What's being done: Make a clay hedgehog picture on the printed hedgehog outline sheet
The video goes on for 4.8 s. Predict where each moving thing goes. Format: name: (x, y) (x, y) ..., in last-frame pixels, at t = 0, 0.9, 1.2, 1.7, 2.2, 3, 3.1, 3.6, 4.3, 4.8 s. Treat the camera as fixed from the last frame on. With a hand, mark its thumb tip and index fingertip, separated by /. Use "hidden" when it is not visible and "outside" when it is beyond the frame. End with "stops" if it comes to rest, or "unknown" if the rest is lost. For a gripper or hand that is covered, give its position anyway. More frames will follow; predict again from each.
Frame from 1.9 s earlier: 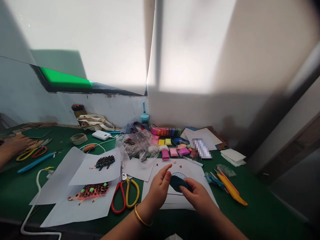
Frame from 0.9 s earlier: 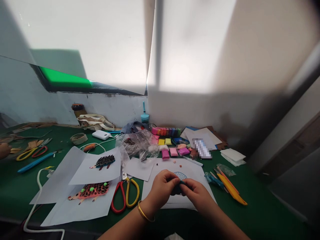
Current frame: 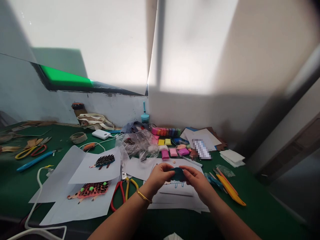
flattened teal clay piece: (178, 175) (175, 168) (175, 169) (173, 169) (175, 169) (175, 171) (175, 172) (176, 174) (177, 172) (183, 164)
left hand: (179, 172)/(175, 171) (177, 164)/(174, 162) (177, 164)/(175, 165) (174, 158)/(176, 163) (179, 167)/(178, 164) (177, 164)/(177, 166) (177, 163)/(178, 165) (179, 163)/(178, 164) (180, 164)/(178, 162) (171, 163)/(171, 164)
right hand: (183, 171)/(179, 168) (177, 167)/(175, 158) (178, 170)/(175, 162) (177, 170)/(176, 160) (177, 169)/(177, 157) (177, 169)/(177, 169) (176, 170)/(177, 170) (178, 169)/(178, 168) (179, 170)/(179, 170) (186, 166)/(186, 163)

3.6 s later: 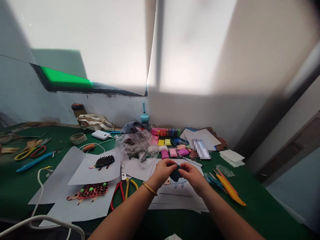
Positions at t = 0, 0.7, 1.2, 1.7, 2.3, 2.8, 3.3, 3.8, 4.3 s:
flattened teal clay piece: (175, 174) (176, 172) (183, 165) (178, 172) (179, 172) (179, 174) (179, 173) (179, 175) (178, 177)
left hand: (179, 163)/(177, 164) (180, 164)/(177, 163) (171, 164)/(171, 164) (178, 172)/(174, 169) (179, 172)/(175, 170) (180, 178)/(177, 168) (181, 175)/(178, 173) (178, 173)/(177, 174) (176, 171)/(177, 174)
right hand: (177, 170)/(177, 169) (178, 171)/(179, 170) (186, 166)/(186, 164) (180, 170)/(179, 164) (178, 171)/(178, 169) (179, 170)/(177, 171) (180, 169)/(178, 169) (179, 175)/(177, 171) (179, 178)/(177, 174)

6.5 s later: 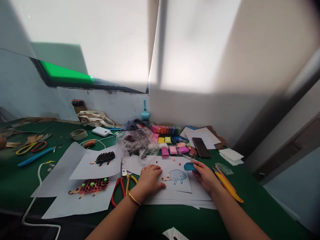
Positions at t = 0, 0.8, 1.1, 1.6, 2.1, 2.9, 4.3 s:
flattened teal clay piece: (190, 167) (190, 167) (181, 187) (184, 196) (182, 174) (177, 175) (177, 175)
left hand: (166, 187)/(164, 172) (166, 178)/(164, 169) (180, 188)/(179, 186) (181, 197)/(181, 200) (180, 206)/(182, 197) (179, 207)/(181, 198) (174, 197)/(172, 189)
right hand: (193, 164)/(192, 162) (194, 166)/(193, 162) (185, 183)/(181, 176) (184, 206)/(177, 186) (181, 179)/(177, 166) (176, 180)/(173, 168) (176, 182)/(172, 166)

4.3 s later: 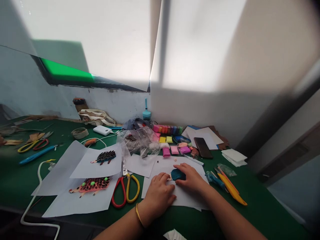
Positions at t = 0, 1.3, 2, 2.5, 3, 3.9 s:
right hand: (177, 182)/(173, 166) (176, 181)/(172, 171) (178, 174)/(171, 170) (179, 176)/(170, 173) stops

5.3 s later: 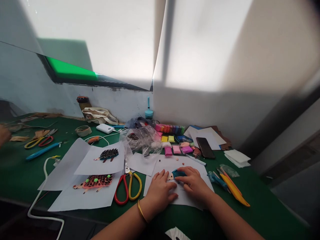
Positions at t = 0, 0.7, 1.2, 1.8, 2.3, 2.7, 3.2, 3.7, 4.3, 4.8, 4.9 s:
right hand: (186, 184)/(174, 180) (186, 185)/(174, 180) (185, 185)/(173, 178) (185, 185)/(174, 181) (184, 186)/(173, 181) (191, 172)/(185, 163) (191, 174)/(184, 166) (189, 178)/(178, 171) (185, 179)/(176, 171) stops

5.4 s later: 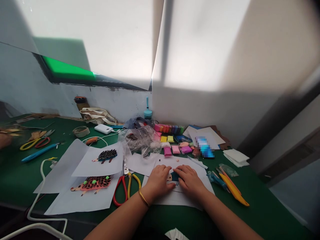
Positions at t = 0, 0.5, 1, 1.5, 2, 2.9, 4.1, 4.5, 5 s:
right hand: (180, 179)/(173, 171) (179, 180)/(171, 172) (182, 176)/(176, 167) (183, 177)/(176, 171) (184, 176)/(177, 170) (182, 177)/(175, 170) (183, 184)/(176, 180) stops

